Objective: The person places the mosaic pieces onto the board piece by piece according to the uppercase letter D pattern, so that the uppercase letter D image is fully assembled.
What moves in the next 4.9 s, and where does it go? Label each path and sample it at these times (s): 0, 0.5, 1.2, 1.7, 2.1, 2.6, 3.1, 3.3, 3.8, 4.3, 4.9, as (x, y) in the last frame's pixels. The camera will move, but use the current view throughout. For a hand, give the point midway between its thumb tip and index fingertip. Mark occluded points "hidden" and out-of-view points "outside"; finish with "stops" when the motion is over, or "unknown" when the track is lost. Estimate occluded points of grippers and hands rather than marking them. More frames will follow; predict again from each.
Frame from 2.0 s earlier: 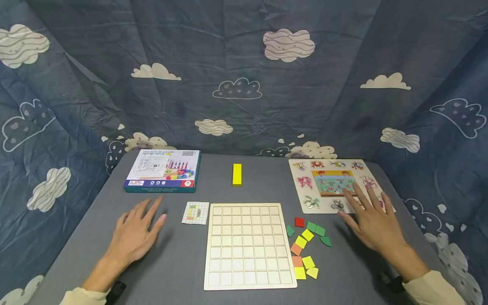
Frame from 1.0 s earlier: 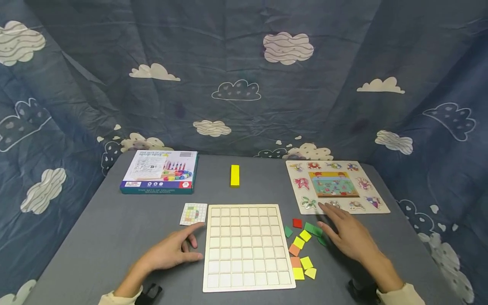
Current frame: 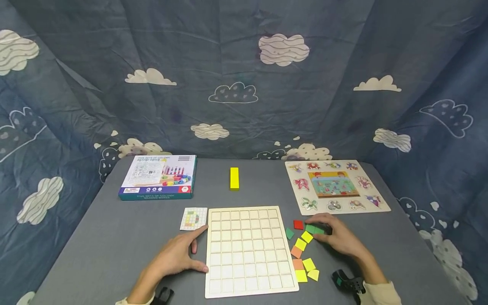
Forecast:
green square mosaic tile: (310, 229) (310, 229) (313, 225) (301, 214) (279, 213) (257, 213) (240, 216) (234, 220) (229, 225) stops
left hand: (217, 244) (219, 247) (220, 247) (219, 247) (220, 250) (218, 256) (219, 260) (219, 259) (217, 253) stops
right hand: (314, 228) (313, 227) (317, 224) (306, 214) (285, 213) (263, 213) (246, 217) (241, 220) (236, 223) (235, 223) (236, 229)

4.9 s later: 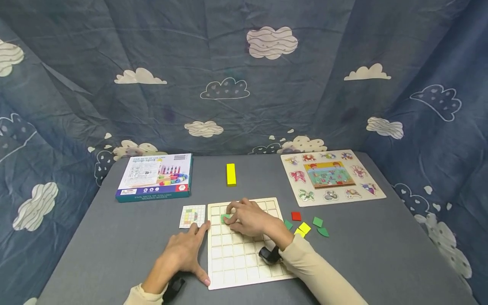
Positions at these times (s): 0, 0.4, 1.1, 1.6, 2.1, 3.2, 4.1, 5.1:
right hand: (234, 224) (234, 223) (246, 217) (272, 213) (302, 210) (323, 219) stops

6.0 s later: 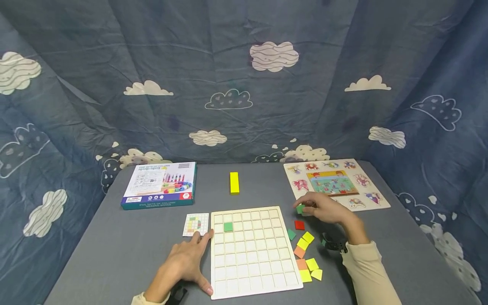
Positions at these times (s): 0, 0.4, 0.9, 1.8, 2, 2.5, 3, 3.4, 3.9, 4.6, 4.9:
green square mosaic tile: (300, 208) (281, 206) (255, 212) (238, 224) stops
right hand: (304, 208) (285, 204) (259, 209) (246, 220) (246, 221) (246, 224) (248, 227) (249, 226) (260, 227) (294, 236) (303, 238)

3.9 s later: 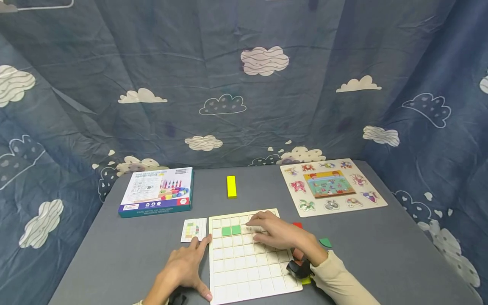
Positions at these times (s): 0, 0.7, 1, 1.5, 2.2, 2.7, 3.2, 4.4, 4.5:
yellow square mosaic tile: hidden hidden hidden (306, 238) (305, 236) (297, 227) (282, 222) (262, 220) (261, 221)
right hand: (257, 230) (292, 237) (300, 239) (310, 240) (309, 237) (301, 228) (288, 223) (267, 222) (267, 222)

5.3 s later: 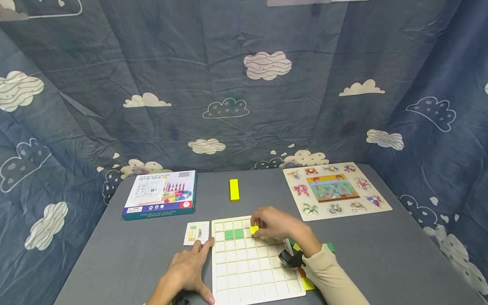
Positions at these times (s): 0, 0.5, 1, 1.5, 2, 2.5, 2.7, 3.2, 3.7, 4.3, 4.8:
right hand: (260, 230) (260, 231) (258, 232) (257, 233) (257, 234) (257, 233) (257, 232) (262, 229) (278, 229) (299, 226) (308, 229)

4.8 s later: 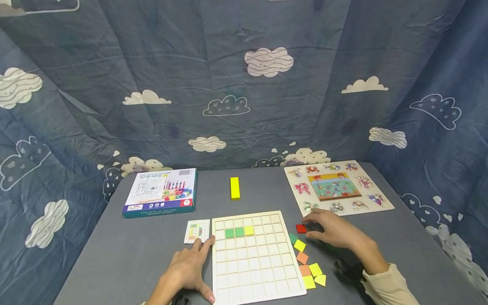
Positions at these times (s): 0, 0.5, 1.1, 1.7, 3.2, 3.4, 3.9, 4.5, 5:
yellow square mosaic tile: (300, 246) (300, 246) (300, 246) (300, 246) (304, 249) (304, 249) (299, 241) (276, 236) (257, 239)
right hand: (309, 228) (316, 232) (310, 241) (306, 246) (309, 249) (310, 248) (305, 240) (283, 237) (265, 239)

